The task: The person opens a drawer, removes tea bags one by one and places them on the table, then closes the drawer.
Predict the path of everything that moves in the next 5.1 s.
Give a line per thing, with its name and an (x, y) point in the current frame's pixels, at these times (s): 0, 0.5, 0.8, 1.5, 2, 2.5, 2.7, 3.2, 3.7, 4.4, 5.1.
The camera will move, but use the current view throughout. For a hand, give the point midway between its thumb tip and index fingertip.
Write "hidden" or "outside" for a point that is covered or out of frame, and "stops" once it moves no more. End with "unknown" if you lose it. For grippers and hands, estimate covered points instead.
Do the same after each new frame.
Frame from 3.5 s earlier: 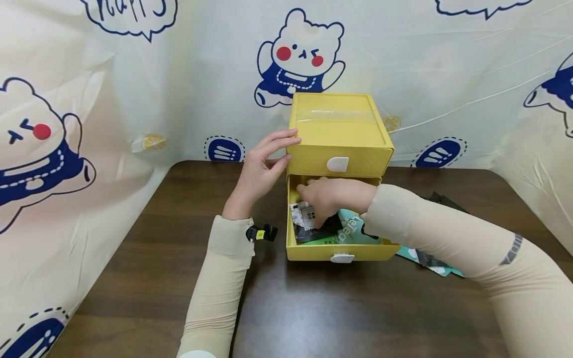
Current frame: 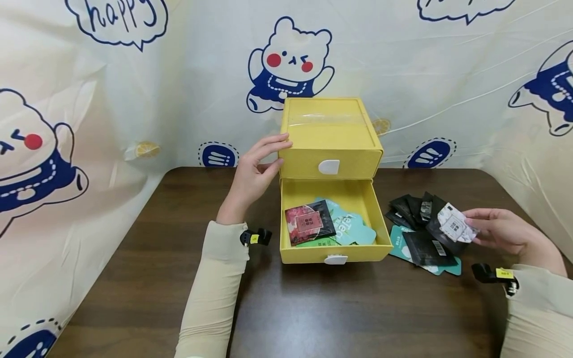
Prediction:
red and black tea bag: (310, 222) (310, 222) (310, 222) (310, 222) (310, 222) (310, 222) (310, 222) (307, 227) (304, 229) (308, 219) (350, 191)

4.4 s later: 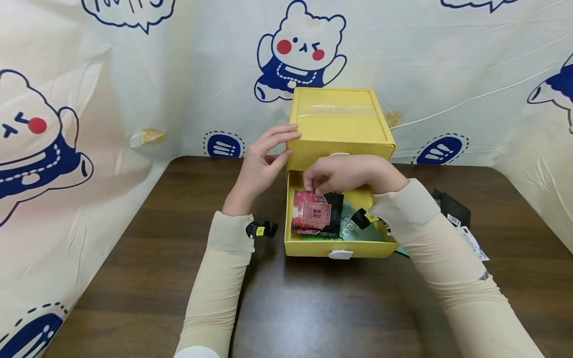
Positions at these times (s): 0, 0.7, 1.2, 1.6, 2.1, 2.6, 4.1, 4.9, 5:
red and black tea bag: (317, 214) (364, 186) (432, 194) (461, 212) (461, 221) (462, 229) stops
right hand: (305, 195) (359, 167) (434, 178) (466, 204) unknown

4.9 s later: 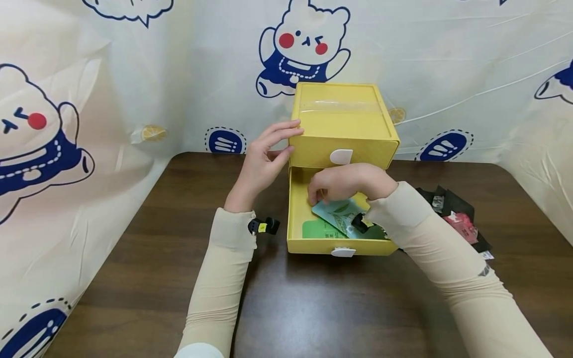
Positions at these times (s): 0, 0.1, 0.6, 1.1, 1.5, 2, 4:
light blue tea pouch: (346, 218) (345, 218) (345, 218) (344, 216) (349, 209) (374, 178) (484, 230)
right hand: (310, 203) (311, 203) (308, 204) (308, 200) (316, 182) (360, 143) (469, 198)

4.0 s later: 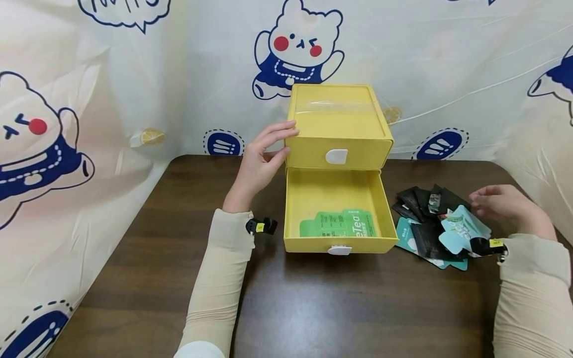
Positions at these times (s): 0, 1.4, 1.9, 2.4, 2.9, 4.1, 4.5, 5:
green LeTea pouch: (339, 225) (339, 225) (339, 225) (340, 224) (339, 222) (356, 203) (398, 198) (446, 214)
right hand: (465, 196) (317, 183) (309, 199) (313, 207) (314, 212) (331, 181) (375, 175) (428, 193)

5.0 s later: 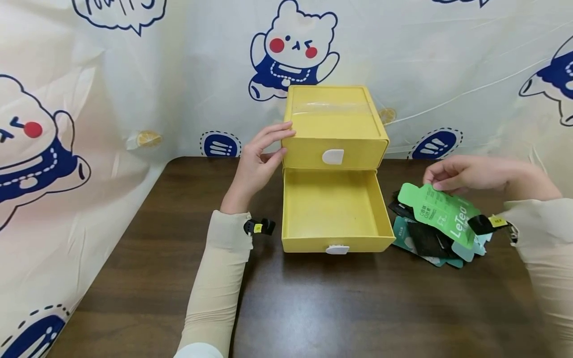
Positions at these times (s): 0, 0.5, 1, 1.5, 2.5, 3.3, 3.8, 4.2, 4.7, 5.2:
green LeTea pouch: (441, 213) (441, 228) (421, 224) stops
yellow drawer with white handle: (337, 228) (337, 228) (337, 228) (337, 228) (337, 227) (332, 190) (330, 179) stops
right hand: (423, 192) (423, 206) (409, 196) (394, 188) (342, 251) (332, 197) (329, 181) (320, 204) (323, 208) (320, 214)

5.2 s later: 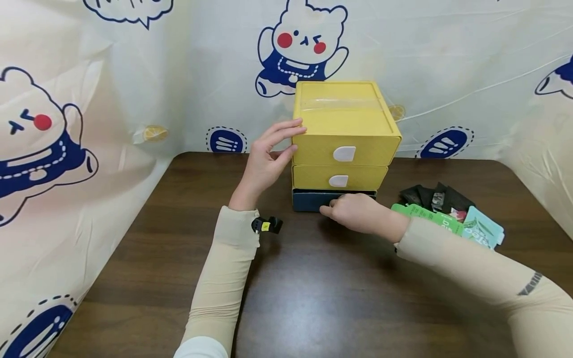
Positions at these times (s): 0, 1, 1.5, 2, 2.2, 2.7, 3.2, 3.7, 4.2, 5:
dark blue drawer: (328, 201) (339, 233) (340, 244) stops
green LeTea pouch: hidden (339, 216) (339, 216) (339, 216) (339, 216) (339, 216) (337, 220) (334, 225) (339, 234) (331, 214)
right hand: (326, 213) (335, 263) (337, 276) (339, 209) (334, 192) (320, 195) (308, 209) (310, 222) (314, 228) (318, 199)

